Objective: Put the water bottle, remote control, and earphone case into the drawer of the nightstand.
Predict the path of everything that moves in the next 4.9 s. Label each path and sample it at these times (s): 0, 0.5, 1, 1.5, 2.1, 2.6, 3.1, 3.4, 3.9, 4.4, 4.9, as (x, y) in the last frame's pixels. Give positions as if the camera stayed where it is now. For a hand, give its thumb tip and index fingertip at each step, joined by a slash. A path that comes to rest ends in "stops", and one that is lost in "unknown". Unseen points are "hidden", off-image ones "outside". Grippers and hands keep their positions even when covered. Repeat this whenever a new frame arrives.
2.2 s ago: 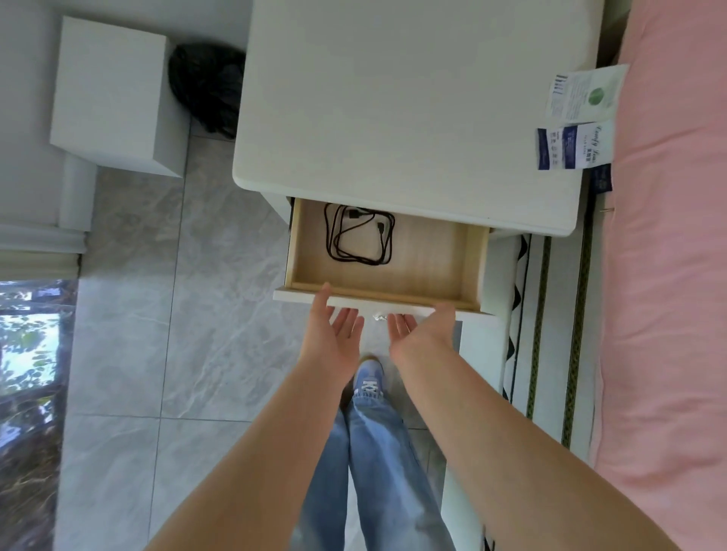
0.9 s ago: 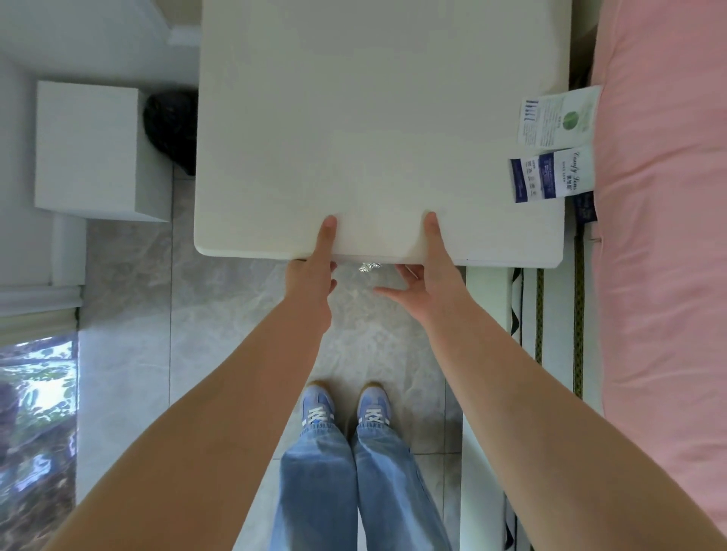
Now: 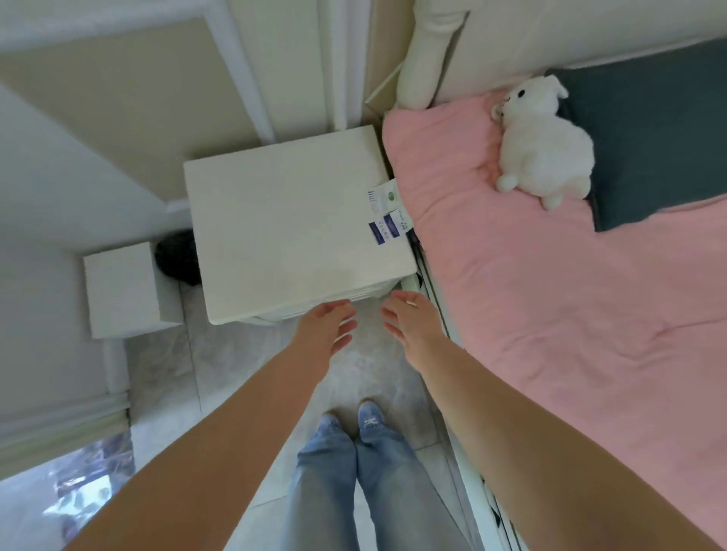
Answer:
left hand: (351, 307)/(352, 303) (480, 344)/(481, 331) (626, 519)/(639, 518) outside unknown
right hand: (386, 303)/(389, 296) (498, 354)/(513, 338) outside outside unknown

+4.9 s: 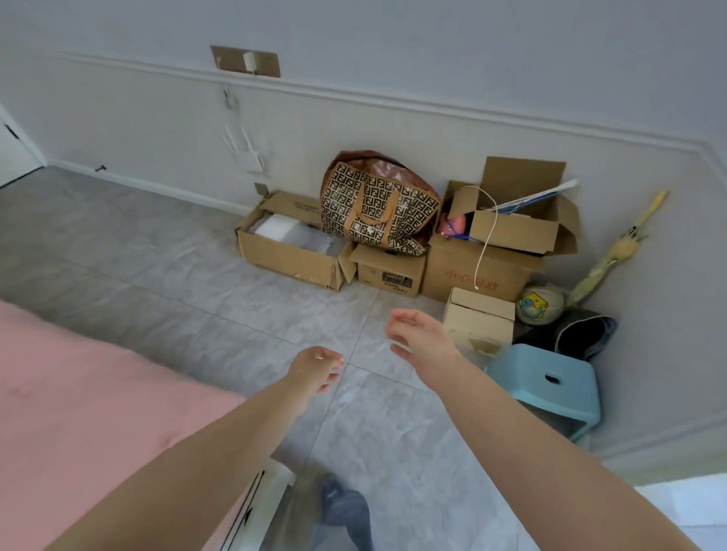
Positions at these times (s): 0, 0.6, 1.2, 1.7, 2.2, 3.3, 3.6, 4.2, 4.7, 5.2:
left hand: (335, 361)/(342, 360) (298, 260)/(306, 257) (228, 191)/(229, 192) (153, 184)/(151, 185) (81, 160)/(80, 160) outside outside outside outside outside
right hand: (386, 326)/(389, 315) (319, 222)/(322, 212) (268, 155)/(264, 149) (187, 144)/(182, 142) (118, 130)/(114, 123) (6, 117)/(2, 114) outside outside outside outside

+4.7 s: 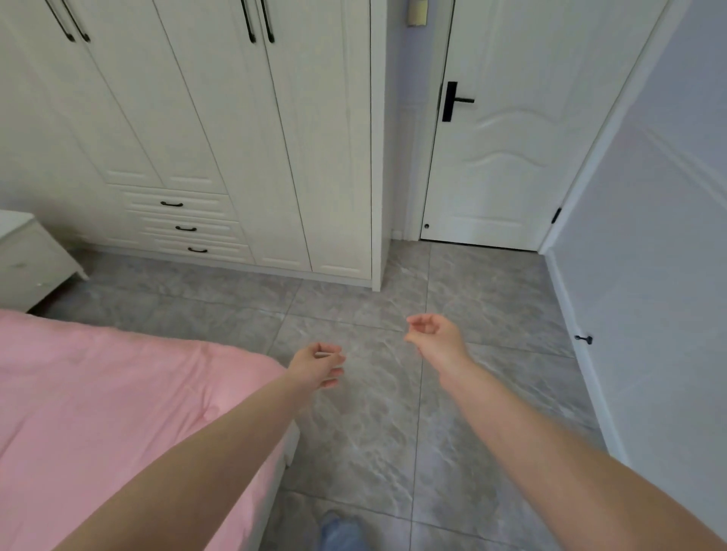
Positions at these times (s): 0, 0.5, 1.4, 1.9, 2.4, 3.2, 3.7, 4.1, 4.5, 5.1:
left hand: (343, 357)/(339, 352) (302, 269)/(299, 262) (256, 220)/(253, 212) (207, 197)/(204, 193) (163, 181)/(157, 176) (63, 181)/(57, 183) (12, 181)/(8, 183) outside outside outside
right hand: (405, 338)/(405, 322) (348, 252)/(347, 240) (275, 196)/(270, 192) (222, 172)/(216, 166) (187, 161)/(181, 157) (81, 162)/(71, 150) (27, 164)/(23, 150) outside outside outside

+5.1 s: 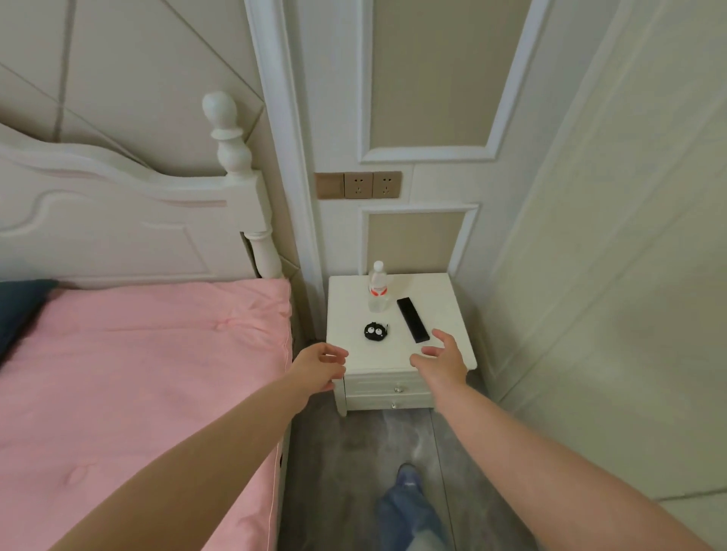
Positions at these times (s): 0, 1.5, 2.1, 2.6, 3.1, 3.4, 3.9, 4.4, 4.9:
clear water bottle with red label: (378, 287) (378, 287) (379, 291) (354, 275) (340, 267) (340, 270) (331, 272) stops
left hand: (342, 371)/(346, 357) (351, 340)/(347, 312) (350, 347)/(348, 311) (349, 344)/(346, 312) (345, 341)/(345, 312) (345, 341)/(345, 313) (349, 348)/(347, 313) (355, 382)/(353, 381) (364, 406)/(370, 382)
right hand: (415, 357)/(433, 330) (374, 308)/(386, 291) (370, 303)/(379, 293) (342, 283)/(352, 273) (329, 275)/(338, 262) (333, 276)/(341, 263) (372, 337)/(373, 335) (410, 400)/(404, 394) (394, 397)/(396, 382)

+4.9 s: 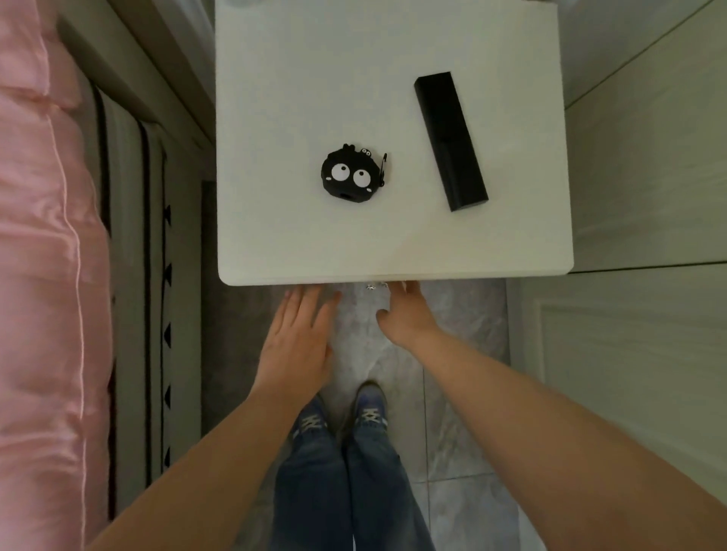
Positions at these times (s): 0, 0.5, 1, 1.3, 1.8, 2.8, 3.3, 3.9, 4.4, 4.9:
white nightstand drawer with wooden interior: (373, 285) (371, 284) (391, 310) (392, 320) (390, 347) (395, 353) stops
black remote control: (451, 141) (451, 141) (451, 141) (451, 141) (451, 141) (450, 123) (441, 135) (439, 357) (411, 361) (409, 373)
black earphone case with cartoon eyes: (352, 174) (352, 174) (352, 174) (352, 174) (352, 174) (362, 176) (363, 182) (341, 381) (346, 372) (349, 374)
left hand: (318, 346)/(333, 293) (314, 339)/(330, 287) (346, 356)/(349, 307) (355, 379)/(345, 347) (332, 395)/(327, 415) (361, 200)/(365, 129) (365, 204)/(363, 158) (345, 396)/(347, 358) (342, 382)/(341, 348) (339, 374)/(343, 346)
right hand: (381, 309)/(385, 273) (383, 308)/(381, 274) (384, 389)/(383, 346) (410, 372)/(409, 344) (424, 401)/(417, 404) (432, 183)/(456, 125) (443, 172)/(463, 108) (444, 387)/(432, 327) (423, 371)/(392, 337) (419, 368)/(386, 343)

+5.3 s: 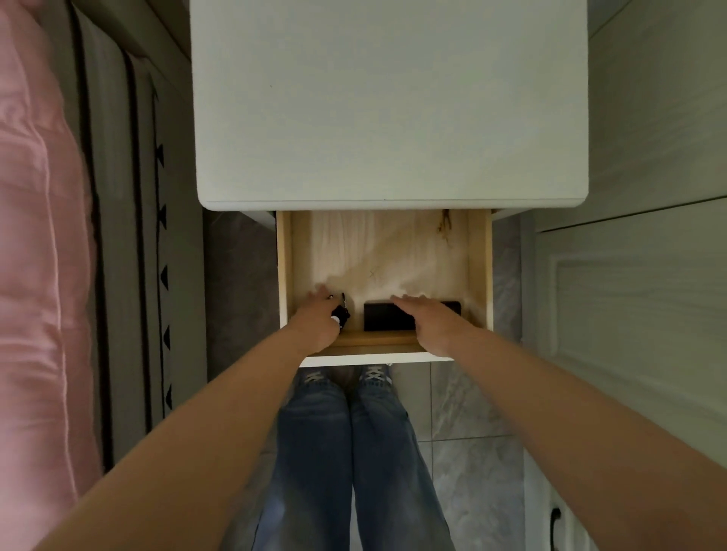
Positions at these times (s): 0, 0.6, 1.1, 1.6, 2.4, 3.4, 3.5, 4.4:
white nightstand drawer with wooden interior: (385, 286) (385, 286) (387, 277) (386, 235) (382, 222) (391, 221) stops
black earphone case with cartoon eyes: (337, 315) (320, 307) (320, 307) (320, 307) hidden hidden hidden hidden
pink quilted mattress pad: (43, 284) (43, 284) (43, 284) (43, 284) (43, 284) (43, 284) outside outside
left hand: (328, 316)/(340, 292) (327, 363)/(326, 368) (301, 297)/(321, 323) (336, 174)/(337, 227) (325, 172)/(310, 205) (16, 345)/outside (25, 372)/outside (21, 395)/(19, 405)
right hand: (422, 325)/(395, 296) (432, 405)/(426, 370) (432, 325)/(435, 322) (455, 174)/(449, 206) (450, 175)/(433, 185) (132, 230)/(156, 205) (63, 232)/(137, 200) outside

